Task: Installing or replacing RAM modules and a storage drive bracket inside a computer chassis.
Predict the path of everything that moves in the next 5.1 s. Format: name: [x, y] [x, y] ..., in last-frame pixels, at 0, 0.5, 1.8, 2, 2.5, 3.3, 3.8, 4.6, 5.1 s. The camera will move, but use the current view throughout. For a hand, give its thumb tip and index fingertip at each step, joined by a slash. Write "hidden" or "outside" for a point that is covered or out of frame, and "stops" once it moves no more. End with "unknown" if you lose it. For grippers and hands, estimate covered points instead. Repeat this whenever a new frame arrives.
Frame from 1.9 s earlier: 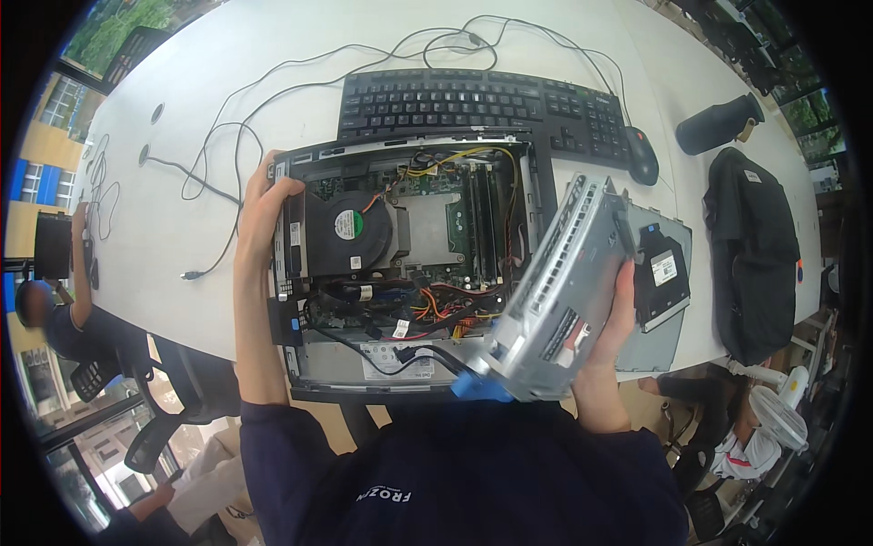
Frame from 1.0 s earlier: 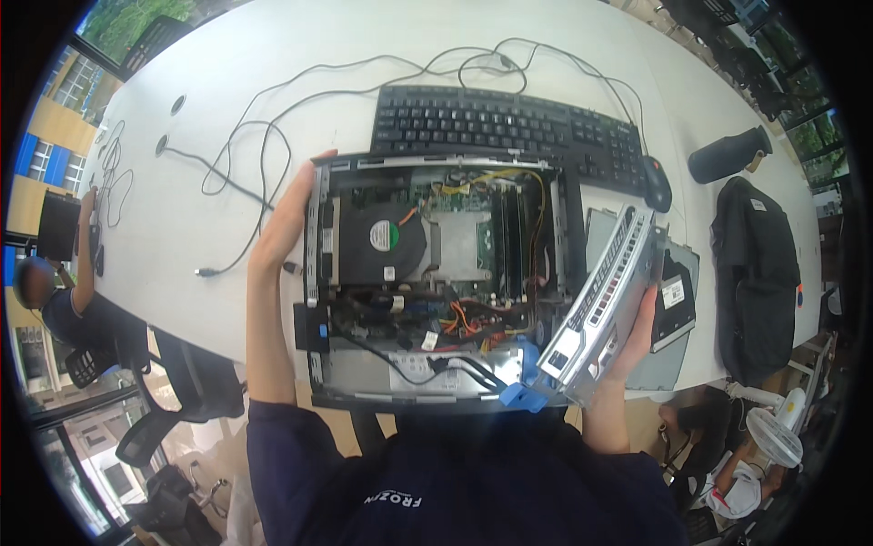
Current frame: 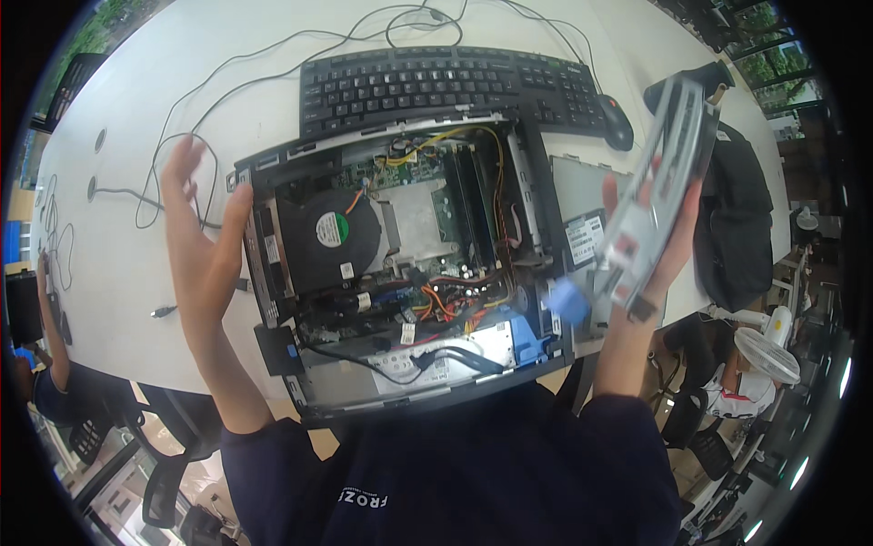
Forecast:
open black computer chassis: [406, 266] [411, 259] [396, 251] [393, 249] [395, 257] [405, 262] [409, 276] [397, 265] [405, 260]
metal drive bracket with blue latch: [657, 202] [622, 260] [562, 335] [553, 329] [563, 333] [624, 273] [608, 214] [579, 215] [579, 215]
left hand: [242, 188]/[194, 138] [382, 142]/[373, 114] [361, 119]/[370, 98] [367, 120]/[377, 100] [371, 129]/[378, 111] [387, 152]/[385, 122] [357, 160]/[346, 124] [250, 241]/[248, 214] [259, 237]/[261, 208]
right hand: [686, 187]/[651, 148] [647, 240]/[618, 224] [623, 316]/[589, 276] [622, 313]/[587, 275] [624, 314]/[583, 277] [651, 262]/[626, 244] [660, 210]/[625, 199] [606, 199]/[568, 200] [611, 198]/[575, 201]

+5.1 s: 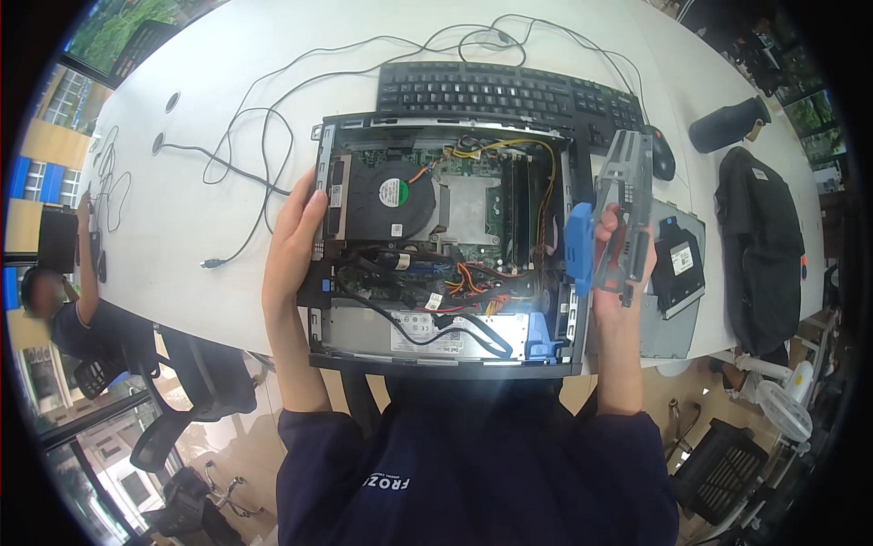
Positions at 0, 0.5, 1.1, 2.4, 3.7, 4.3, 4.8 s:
metal drive bracket with blue latch: [621, 221] [578, 180] [522, 161] [499, 210] [502, 204] [518, 174] [502, 198]
left hand: [319, 188]/[325, 168] [431, 186]/[421, 124] [484, 169]/[477, 146] [463, 193]/[420, 144] [470, 206]/[429, 130] [476, 189]/[438, 92] [460, 211]/[427, 122]
right hand: [651, 208]/[617, 207] [667, 154]/[617, 134] [570, 96]/[563, 83] [526, 301]/[532, 263] [525, 297]/[530, 257] [549, 282]/[542, 236] [531, 290]/[532, 255]

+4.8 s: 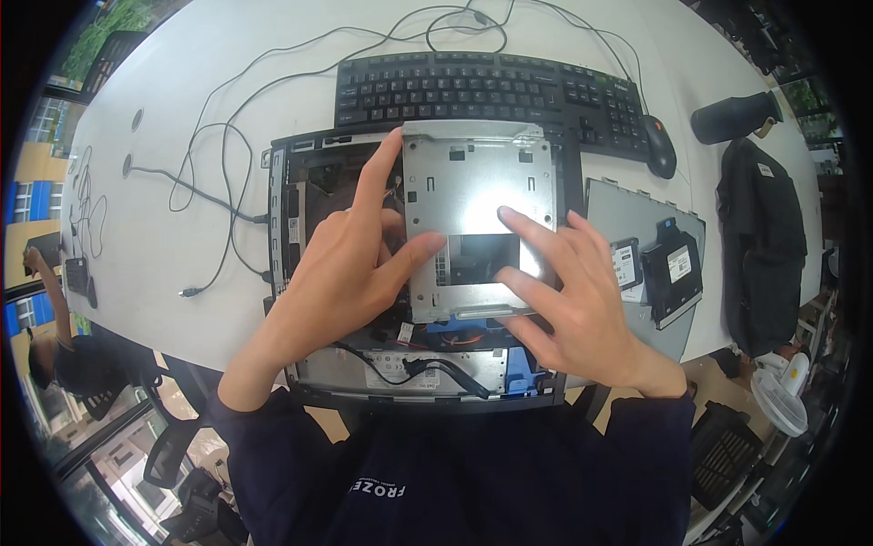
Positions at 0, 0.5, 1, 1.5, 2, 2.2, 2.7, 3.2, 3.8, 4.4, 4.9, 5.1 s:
left hand: [431, 242]/[389, 136] [430, 247]/[385, 154] [430, 238]/[391, 162] [419, 234]/[389, 190] [450, 370]/[433, 319] [461, 384]/[452, 323] [430, 402]/[448, 341] [432, 406]/[466, 333] [431, 400]/[457, 343] [401, 394]/[446, 364] [411, 406]/[445, 362] [406, 407]/[444, 363]
right hand: [513, 318]/[514, 285] [513, 338]/[515, 299] [506, 323]/[509, 286] [518, 297]/[532, 276] [522, 266]/[533, 260] [524, 267]/[525, 255] [493, 299]/[524, 266] [484, 298]/[515, 266] [475, 302]/[477, 268] [449, 297]/[474, 273] [480, 312]/[489, 273] [472, 307]/[469, 271]

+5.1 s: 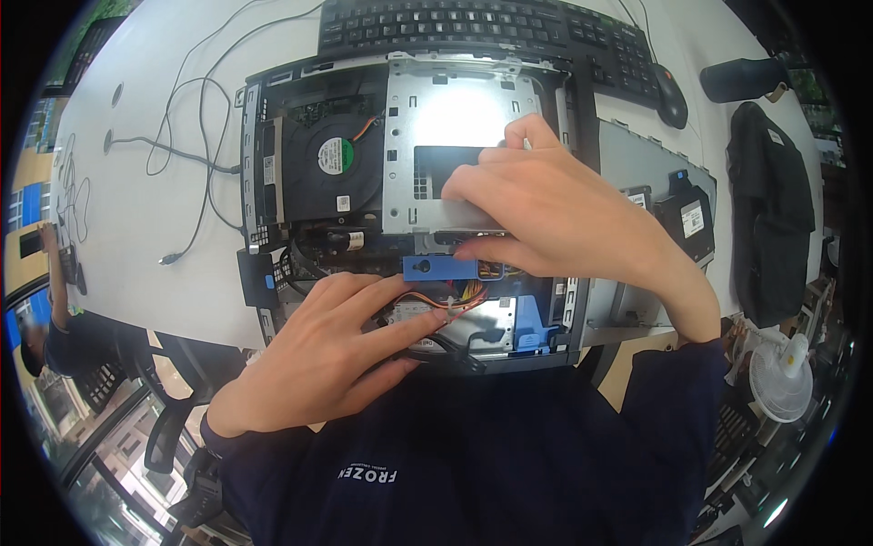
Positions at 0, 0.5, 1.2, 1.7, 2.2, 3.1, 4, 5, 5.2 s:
metal drive bracket with blue latch: [461, 153] [459, 153] [493, 156] [502, 161] [486, 155] [462, 150] stops
left hand: [399, 371]/[441, 317] [406, 358]/[431, 317] [418, 351]/[455, 297] [453, 342]/[462, 280] [422, 350]/[442, 287] [412, 331]/[440, 303] [417, 354]/[444, 325] [414, 339]/[447, 326] [393, 297]/[422, 266]
right hand: [473, 253]/[469, 210] [466, 257]/[475, 214] [522, 262]/[525, 214] [537, 261]/[530, 215] [503, 258]/[514, 211] [477, 279]/[465, 201] [476, 260]/[458, 198] [467, 246]/[451, 196] [462, 250]/[444, 195]

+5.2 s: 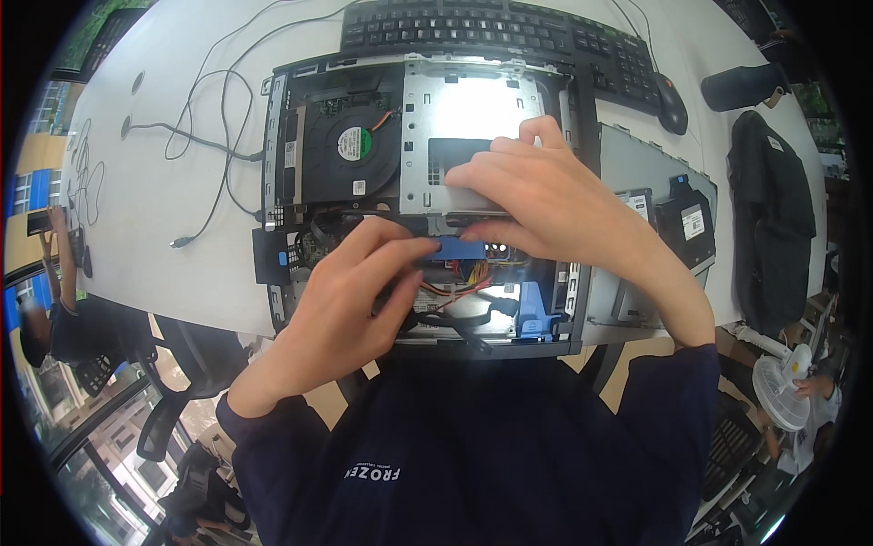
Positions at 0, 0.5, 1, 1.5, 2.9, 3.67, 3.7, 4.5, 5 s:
left hand: [403, 281]/[432, 250] [395, 308]/[455, 267] [400, 312]/[442, 262] [389, 281]/[427, 235] [424, 233]/[439, 194] [492, 245]/[481, 207] [496, 244]/[481, 208] [499, 236]/[482, 205] [500, 236]/[477, 210]
right hand: [471, 239]/[455, 184] [485, 250]/[461, 192] [483, 240]/[480, 198] [466, 240]/[489, 203] [572, 181]/[590, 104] [575, 162]/[575, 117] [575, 162]/[575, 118] [502, 342]/[500, 267] [470, 365]/[476, 278]

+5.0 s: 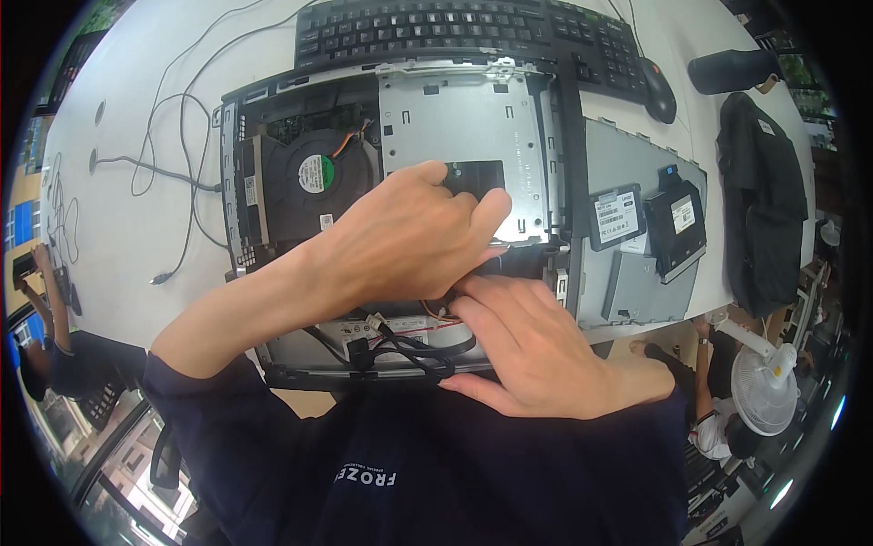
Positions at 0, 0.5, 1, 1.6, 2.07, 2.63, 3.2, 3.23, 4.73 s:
metal drive bracket with blue latch: [460, 161] [462, 163] [463, 162] [468, 162] [467, 157] [470, 161] stops
bundle of multicolored power wires: [441, 311] [425, 315] [419, 315] [423, 308] [423, 306] [419, 313] [442, 322] [443, 323] [445, 312]
left hand: [481, 252]/[455, 229] [480, 258]/[453, 231] [484, 260]/[457, 232] [481, 260]/[455, 233] [487, 254]/[461, 226] [482, 254]/[465, 223] [477, 258]/[466, 232] [479, 257]/[468, 233] [478, 260]/[477, 223]
right hand: [459, 387]/[458, 303] [452, 381]/[447, 310] [457, 354]/[447, 302] [462, 349]/[450, 301] [461, 344]/[450, 299] [448, 374]/[452, 305] [476, 345]/[468, 301] [475, 345]/[467, 302] [462, 390]/[470, 306]

